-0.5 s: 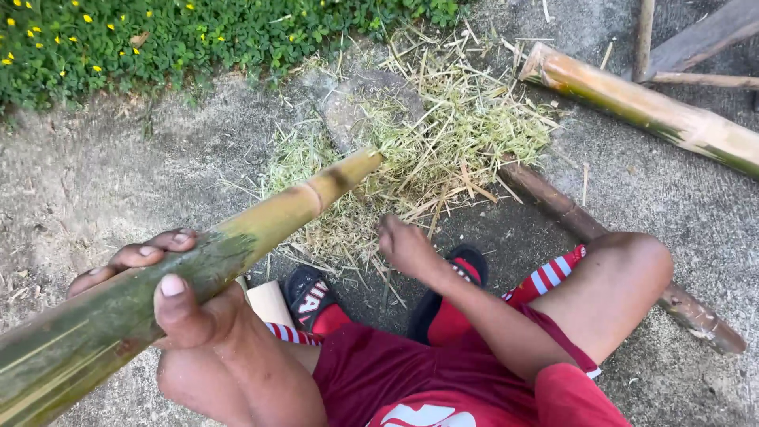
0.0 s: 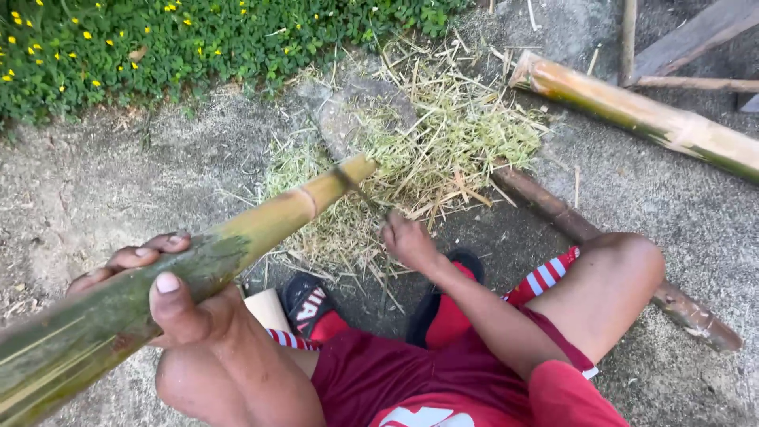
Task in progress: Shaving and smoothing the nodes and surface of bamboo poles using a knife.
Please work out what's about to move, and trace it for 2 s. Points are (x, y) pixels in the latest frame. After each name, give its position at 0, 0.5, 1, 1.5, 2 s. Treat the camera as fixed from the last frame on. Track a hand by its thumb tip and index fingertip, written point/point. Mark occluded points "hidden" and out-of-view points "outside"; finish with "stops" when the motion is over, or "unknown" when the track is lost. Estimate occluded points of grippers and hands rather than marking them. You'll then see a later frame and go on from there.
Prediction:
long dark knife: (358, 191) (332, 207) (337, 200) (355, 186) (356, 189)
right hand: (385, 225)/(388, 219) (375, 239)/(377, 238) (380, 229)/(385, 234) (388, 224)/(389, 224) (383, 226)/(384, 227)

